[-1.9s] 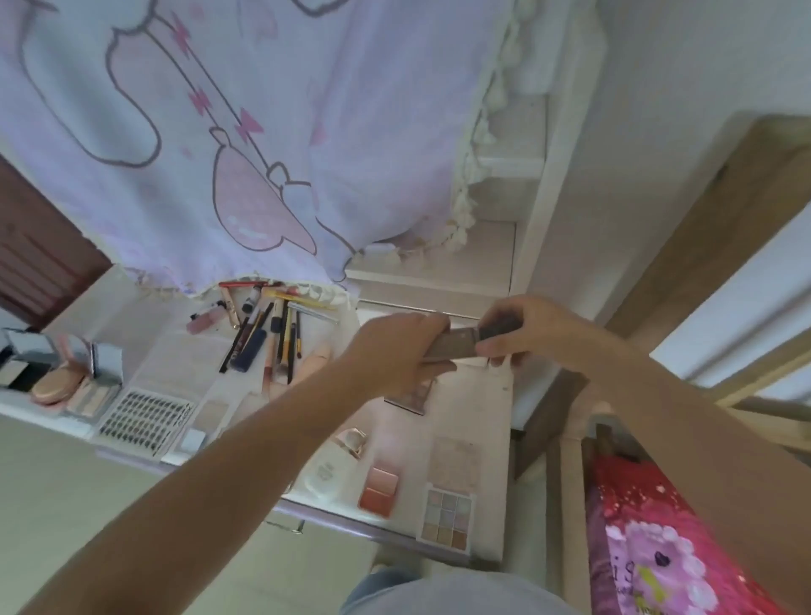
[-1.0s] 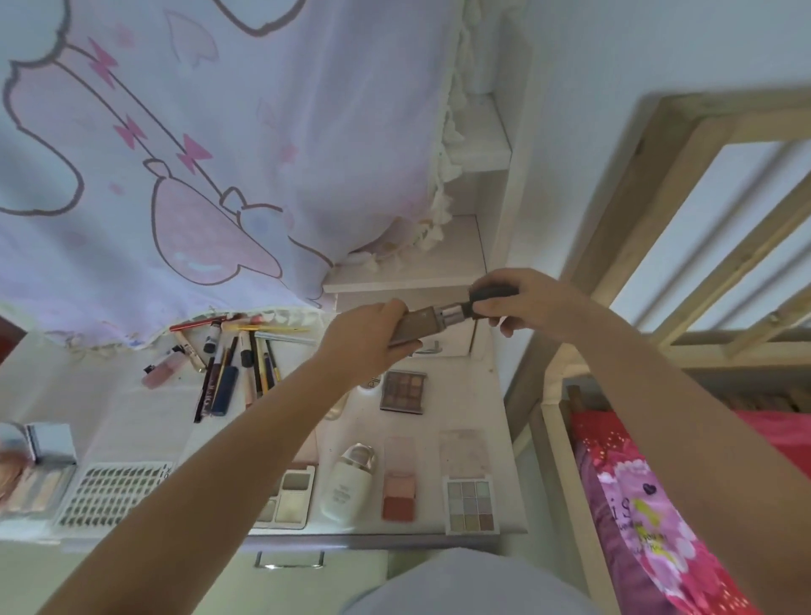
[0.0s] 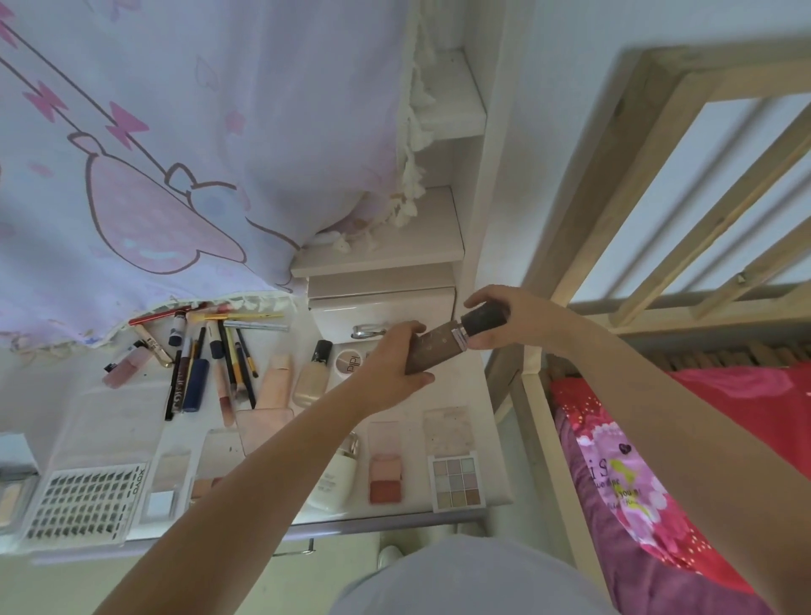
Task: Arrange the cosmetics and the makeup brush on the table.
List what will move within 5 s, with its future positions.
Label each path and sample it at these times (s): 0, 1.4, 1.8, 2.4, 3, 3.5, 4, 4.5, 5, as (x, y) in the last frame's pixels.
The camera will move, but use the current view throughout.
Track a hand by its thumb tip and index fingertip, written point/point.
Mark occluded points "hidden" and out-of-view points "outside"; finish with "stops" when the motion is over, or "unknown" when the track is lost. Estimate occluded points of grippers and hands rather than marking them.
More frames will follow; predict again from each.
square brown foundation bottle with black cap: (454, 337) (442, 330) (436, 346) stops
brown nine-pan eyeshadow palette: (384, 376) (384, 376) (370, 374) (360, 368) (313, 197) (292, 93) (308, 155) (326, 130) (315, 157)
left hand: (431, 374)/(422, 324) (348, 405)/(342, 387) (330, 400)/(325, 385) (337, 383)/(329, 347) (268, 172)/(299, 171) (246, 99)/(250, 89) (243, 114)/(267, 121) (250, 155)/(245, 116) (265, 135)/(277, 141)
right hand: (459, 340)/(460, 304) (434, 344)/(430, 342) (382, 382)/(371, 370) (357, 393)/(346, 367) (334, 215)/(322, 173) (301, 134)/(294, 56) (337, 125)/(313, 110) (361, 133)/(344, 107) (336, 163)/(327, 138)

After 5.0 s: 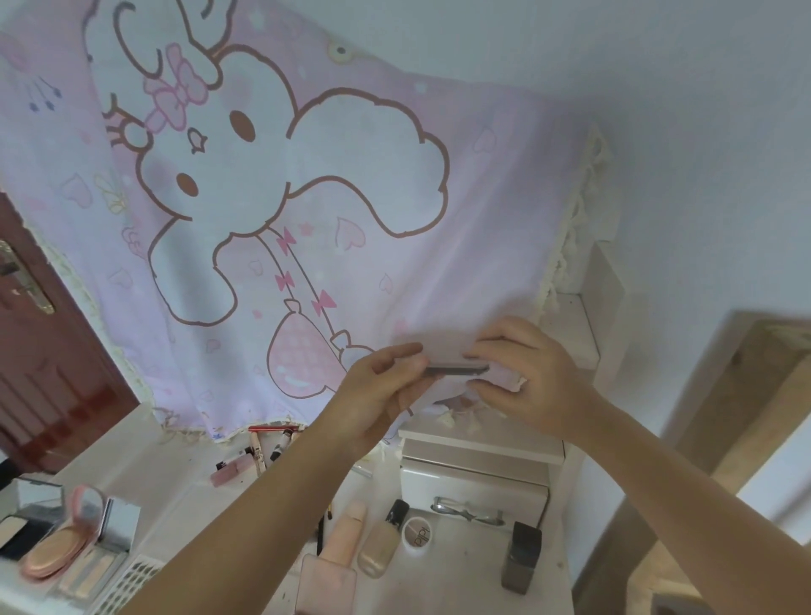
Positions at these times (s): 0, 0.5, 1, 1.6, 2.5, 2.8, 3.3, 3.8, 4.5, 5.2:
brown nine-pan eyeshadow palette: (456, 369) (464, 389) (449, 437) (440, 547) (459, 596) (452, 595) (457, 589) stops
small round concealer pot: (417, 534) (417, 534) (417, 534) (417, 534) (417, 534) (417, 534) (403, 529) (397, 572) (363, 583) (369, 552)
round concealer lid with black lettering: (417, 533) (417, 533) (417, 533) (417, 533) (417, 533) (417, 533) (403, 530) (402, 574) (369, 586) (410, 570)
left hand: (428, 354)/(428, 346) (425, 387)/(418, 362) (418, 467)/(428, 406) (409, 574)/(421, 523) (437, 600)/(436, 579) (404, 583)/(403, 564) (330, 548)/(333, 528) (394, 546)/(399, 543) (358, 539)/(361, 581) (376, 513)/(381, 552)
right hand: (471, 378)/(468, 359) (470, 406)/(480, 392) (452, 469)/(448, 431) (461, 485)/(475, 509) (481, 531)/(470, 534) (444, 549)/(444, 541) (395, 534)/(403, 531) (409, 547)/(381, 577) (371, 556)/(357, 585) (390, 585)/(406, 539)

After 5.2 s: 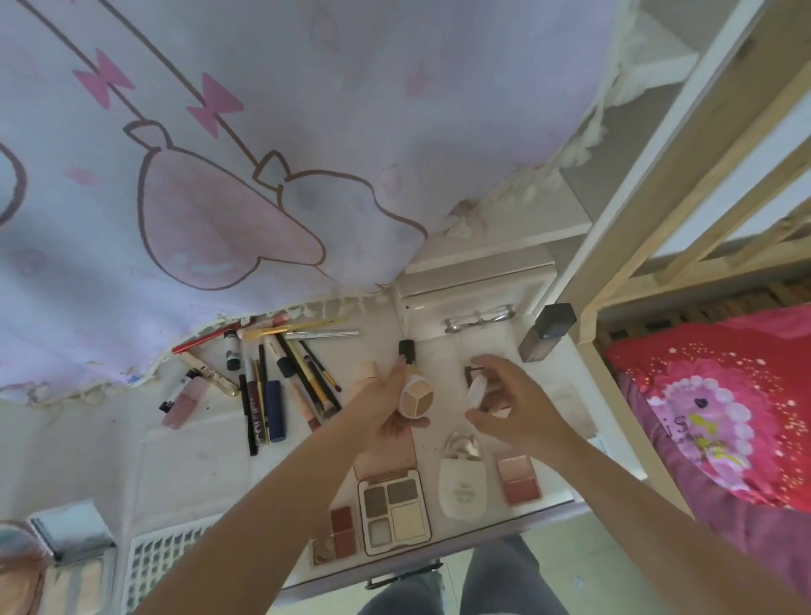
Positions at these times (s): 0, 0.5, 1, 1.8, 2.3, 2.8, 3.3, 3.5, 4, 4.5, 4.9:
small round concealer pot: (416, 397) (459, 372) (496, 352) (450, 363) stops
round concealer lid with black lettering: (478, 391) (472, 396) (516, 407) (495, 405) (453, 404) hidden hidden hidden (453, 401) stops
rounded beige foundation bottle with black cap: (404, 365) (404, 365) (404, 365) (404, 365) (404, 365) (404, 365) (391, 379) (397, 373) (360, 334) (346, 342) (325, 342)
left hand: (405, 361)/(422, 391) (426, 352)/(430, 357) (482, 371)/(483, 349) (456, 384)/(462, 347) (439, 376)/(432, 350) (376, 354)/(377, 344) (305, 391)/(304, 381) (305, 395)/(302, 379) (371, 370)/(362, 348) (334, 349)/(329, 338) (278, 326)/(301, 341)
right hand: (462, 412)/(465, 368) (461, 404)/(466, 379) (502, 410)/(511, 381) (476, 417)/(489, 397) (450, 411)/(457, 387) (424, 379)/(424, 371) (384, 380)/(412, 354) (381, 391)/(411, 361) (350, 346)/(370, 303) (360, 266)/(396, 316) (353, 280)/(379, 311)

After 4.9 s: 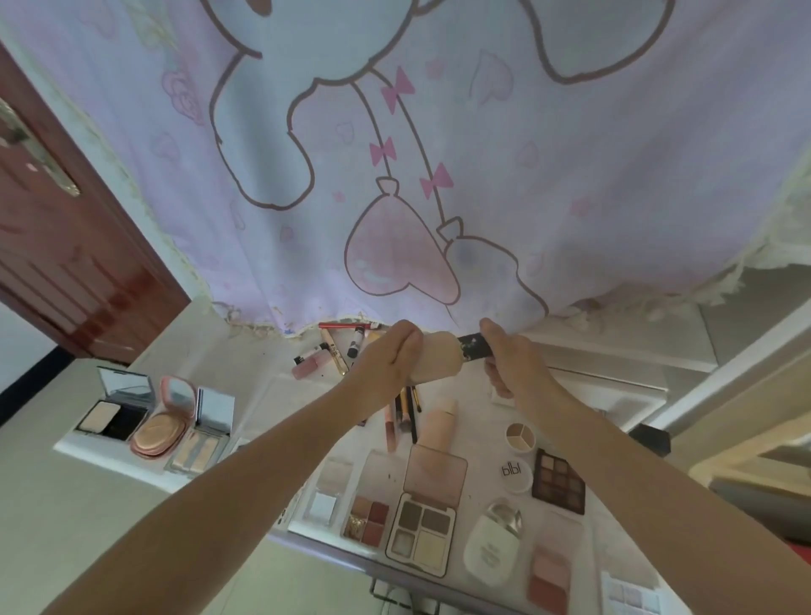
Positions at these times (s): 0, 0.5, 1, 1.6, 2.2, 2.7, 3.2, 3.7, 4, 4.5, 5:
rounded beige foundation bottle with black cap: (444, 354) (460, 352) (477, 361) (473, 363) (482, 372) (482, 376) (483, 399) (480, 407) (500, 415) (490, 413) (491, 413)
left hand: (414, 331)/(426, 347) (435, 341)/(449, 348) (461, 357)/(464, 355) (458, 359)/(455, 345) (468, 368)/(466, 339) (450, 408)/(462, 363) (468, 410)/(468, 380) (470, 419)/(473, 401) (486, 422)/(491, 411) (443, 410)/(453, 394) (386, 412)/(391, 404)
right hand: (478, 323)/(488, 352) (505, 350)/(484, 314) (504, 328)/(495, 334) (511, 362)/(502, 330) (511, 360)/(510, 370) (519, 383)/(510, 374) (522, 404)/(514, 379) (497, 389)/(498, 378) (504, 407)/(509, 394) (487, 401)/(496, 392) (423, 403)/(438, 390)

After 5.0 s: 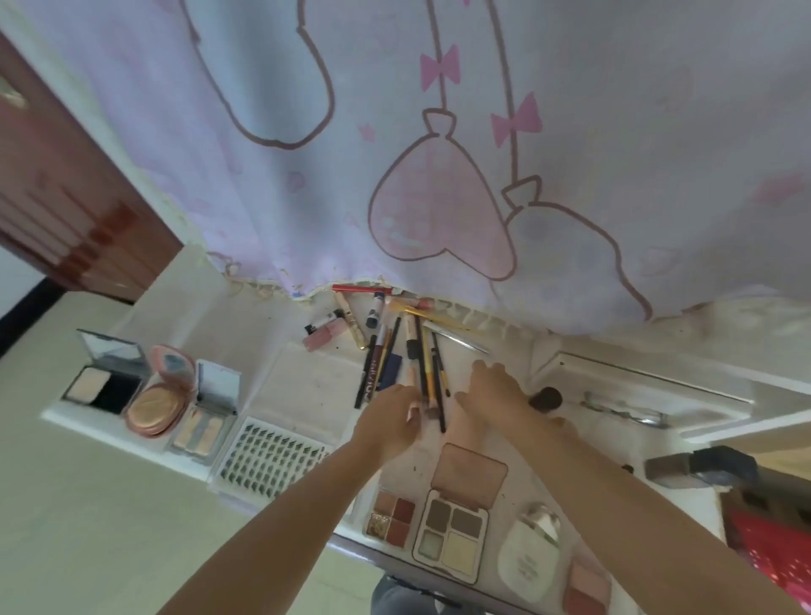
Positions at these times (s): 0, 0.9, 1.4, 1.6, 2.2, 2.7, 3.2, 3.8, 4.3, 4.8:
peach cosmetic tube: (468, 421) (536, 299) (619, 272) (610, 281) (567, 324) (531, 396) (512, 429) (521, 433) (527, 429) (537, 429)
left hand: (417, 404)/(422, 392) (518, 332)/(510, 290) (597, 283)/(606, 261) (599, 272)/(613, 267) (549, 330)/(567, 301) (516, 389)/(531, 364) (506, 419)/(513, 412) (526, 420)/(534, 413) (522, 426)/(530, 407) (529, 418)/(529, 403)
right hand: (458, 392)/(473, 375) (572, 273)/(576, 294) (677, 263)/(695, 224) (684, 281)/(701, 265) (616, 322)/(624, 303) (554, 436)/(547, 417) (512, 448)/(520, 440) (520, 444)/(528, 427) (534, 455)/(538, 438) (544, 457)/(547, 438)

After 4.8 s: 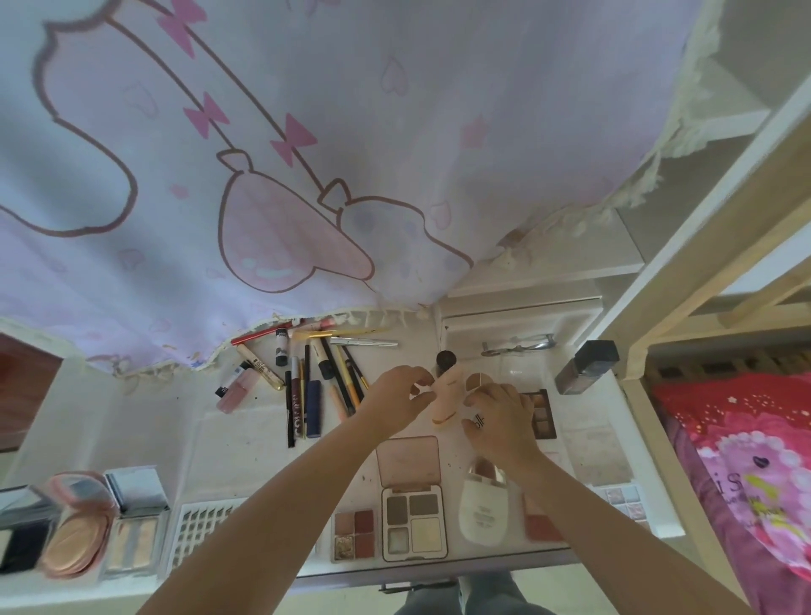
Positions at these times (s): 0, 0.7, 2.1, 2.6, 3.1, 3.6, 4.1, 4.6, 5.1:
pink lip gloss tube: (237, 391) (237, 391) (237, 391) (201, 394) (207, 397) (136, 390) outside outside outside
left hand: (432, 386)/(432, 374) (425, 386)/(428, 386) (270, 427)/(268, 410) (162, 414)/(173, 389) (141, 416)/(153, 395) (133, 396)/(151, 395) outside outside outside
right hand: (463, 414)/(462, 397) (460, 393)/(452, 380) (322, 412)/(328, 412) (241, 386)/(226, 380) (243, 385)/(231, 371) (174, 382)/(179, 384) (35, 328)/(17, 354) outside outside

